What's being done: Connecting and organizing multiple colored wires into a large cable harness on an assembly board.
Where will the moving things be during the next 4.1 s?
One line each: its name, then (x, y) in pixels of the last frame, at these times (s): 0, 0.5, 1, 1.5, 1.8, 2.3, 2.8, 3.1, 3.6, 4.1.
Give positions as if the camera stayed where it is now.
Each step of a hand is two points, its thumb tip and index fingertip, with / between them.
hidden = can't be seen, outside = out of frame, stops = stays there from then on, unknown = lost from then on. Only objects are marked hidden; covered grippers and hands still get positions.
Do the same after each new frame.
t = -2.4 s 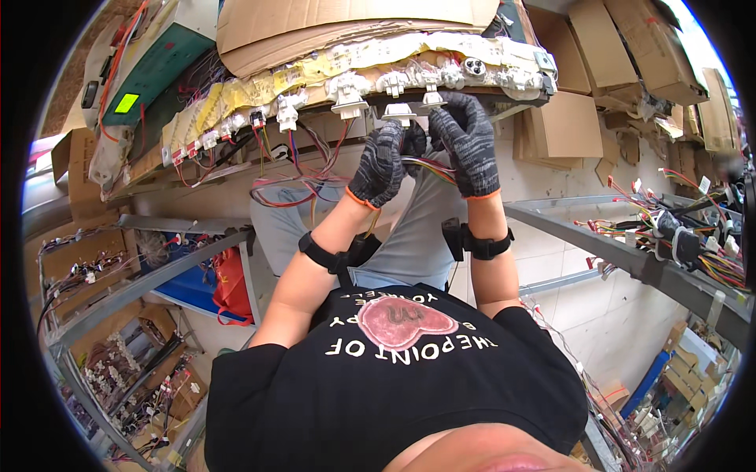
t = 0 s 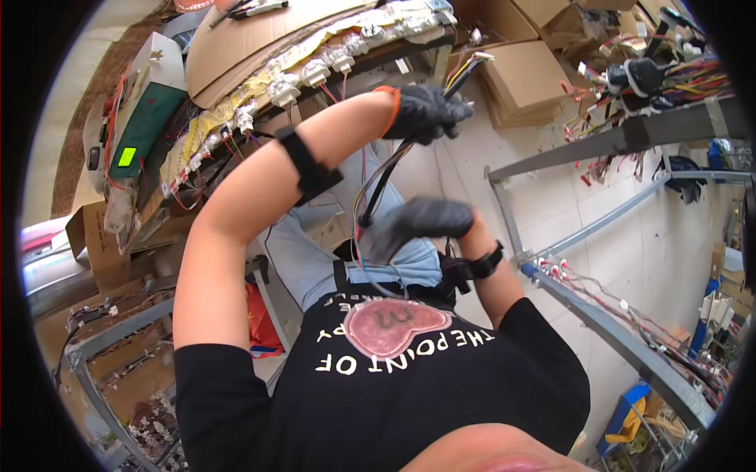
multicolored wire harness with white connectors: (376, 189) (314, 170) (316, 161) (316, 162) (318, 163) (322, 155) stops
left hand: (465, 121)/(467, 119) (452, 147)/(459, 151) (395, 129)/(412, 126) (404, 130)/(413, 122) (405, 135)/(414, 128) (402, 131)/(408, 120) (403, 132)/(407, 115) (403, 129)/(406, 114) (405, 128)/(407, 116) (412, 111)/(416, 105)
right hand: (402, 212)/(380, 211) (455, 56)/(445, 57) (462, 33)/(447, 46) (456, 50)/(450, 55) (429, 55)/(417, 56) (431, 45)/(427, 53) (434, 44)/(431, 55) (435, 45)/(429, 54) (435, 44)/(431, 54) (416, 50)/(413, 53)

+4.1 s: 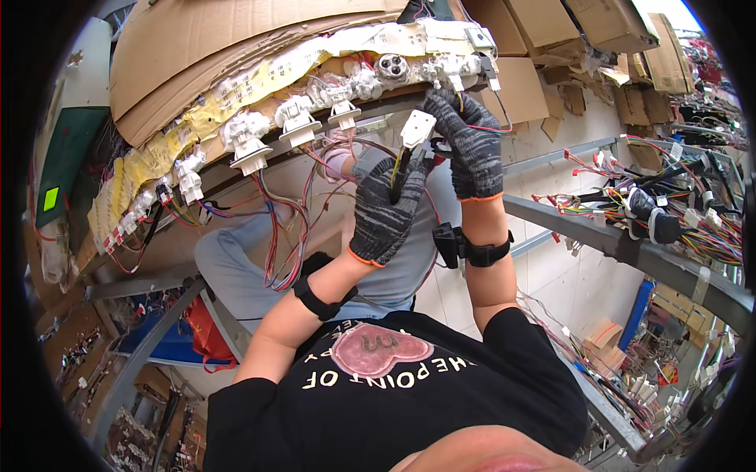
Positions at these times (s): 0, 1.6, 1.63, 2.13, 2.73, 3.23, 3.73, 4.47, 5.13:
multicolored wire harness with white connectors: (301, 227) (283, 238) (281, 234) (281, 239) (282, 230) (272, 245) (339, 206) (306, 233) (277, 230)
left hand: (413, 176)/(419, 167) (417, 196)/(416, 231) (420, 189)/(421, 217) (385, 183)/(379, 154) (398, 186)/(403, 161) (393, 195)/(401, 167) (188, 238)/(185, 223) (201, 192)/(188, 186) (188, 184)/(179, 184)
right hand: (440, 99)/(433, 99) (415, 143)/(400, 136) (411, 137)/(395, 133) (392, 106)/(380, 109) (418, 87)/(419, 67) (380, 70)/(391, 54) (426, 35)/(438, 38) (427, 42)/(436, 38) (421, 55)/(426, 40)

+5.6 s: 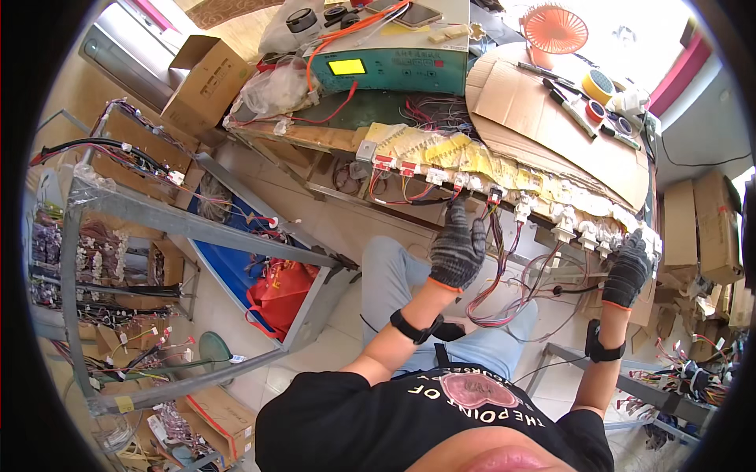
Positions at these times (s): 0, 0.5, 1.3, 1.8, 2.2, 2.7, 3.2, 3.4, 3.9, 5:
left hand: (475, 226)/(460, 205) (415, 201)/(413, 188) (426, 182)/(428, 189) (434, 181)/(429, 188) (429, 180)/(428, 186) (416, 175)/(418, 182) (422, 177)/(425, 185) (423, 178)/(427, 183) (427, 184)/(432, 185) (431, 183)/(432, 186)

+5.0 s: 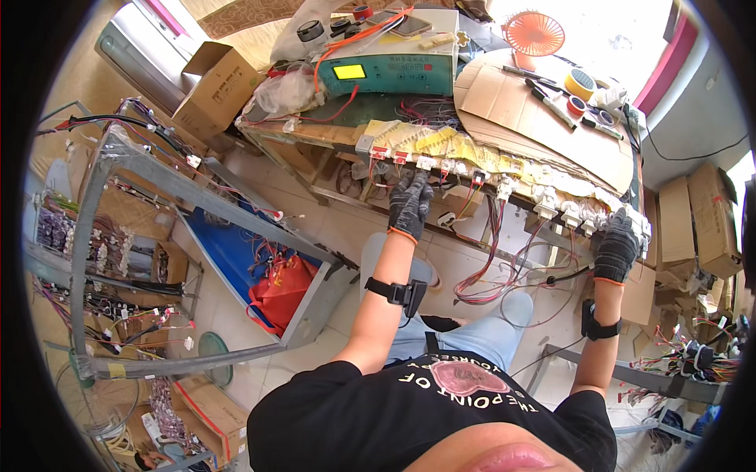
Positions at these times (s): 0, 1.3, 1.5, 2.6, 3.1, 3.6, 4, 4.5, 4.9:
multicolored wire harness with white connectors: (494, 267) (480, 235) (470, 240) (474, 255) (477, 248) (478, 247) (476, 248) (481, 255) (483, 259)
left hand: (422, 174)/(423, 177) (401, 183)/(410, 176) (409, 183)/(418, 172) (406, 177)/(417, 176) (411, 176)/(413, 174) (405, 172)/(409, 170) (383, 205)/(383, 198) (410, 185)/(412, 181) (424, 180)/(426, 186)
right hand: (619, 222)/(623, 211) (424, 205)/(422, 197) (417, 183)/(419, 184) (419, 191)/(429, 180) (424, 184)/(427, 181) (425, 179)/(428, 183) (428, 175)/(430, 180) (427, 189)/(428, 186) (434, 208)/(437, 207)

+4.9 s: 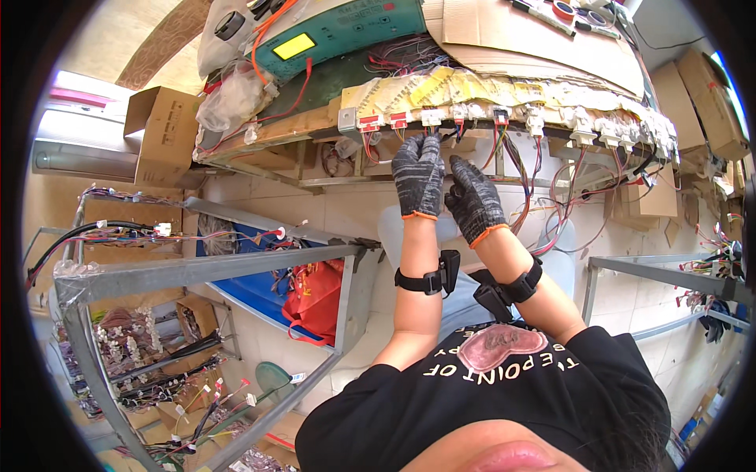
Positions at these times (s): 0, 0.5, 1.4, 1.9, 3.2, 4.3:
left hand: (434, 137)/(437, 143) (437, 133)/(441, 138) (436, 131)/(443, 128) (433, 132)/(429, 135) (427, 133)/(427, 134) (426, 128)/(437, 127)
right hand: (454, 165)/(455, 161) (455, 168)/(453, 162) (455, 170)/(454, 161) (469, 171)/(469, 162) unknown

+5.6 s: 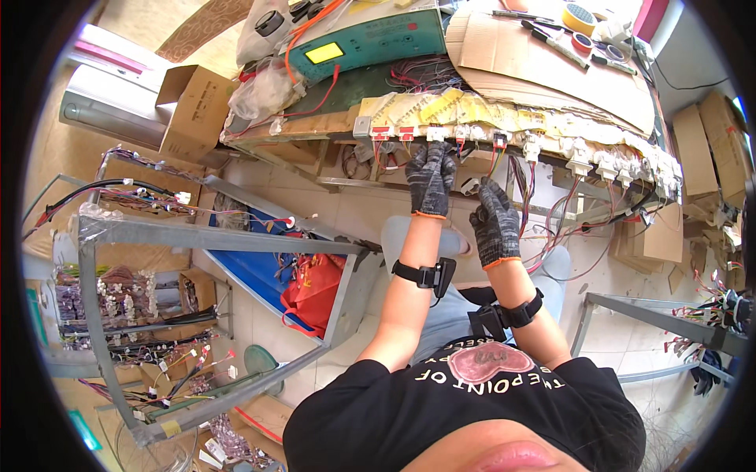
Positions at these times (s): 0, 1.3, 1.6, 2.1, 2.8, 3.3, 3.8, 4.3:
multicolored wire harness with white connectors: (529, 224) (529, 242) (513, 245) (528, 244) (533, 238) (529, 219) (527, 226) (529, 235)
left hand: (437, 143)/(445, 148) (445, 148)/(450, 147) (416, 147)/(423, 146) (415, 147)/(423, 144) (439, 154)/(445, 153) (439, 135)/(446, 137) (429, 144)/(431, 145) (412, 150)/(414, 146)
right hand: (483, 190)/(484, 182) (618, 246)/(626, 233) (636, 233)/(662, 253) (652, 198)/(649, 192) (662, 192)/(655, 188) (651, 163)/(644, 167) (654, 163)/(648, 163) (661, 175)/(657, 171)

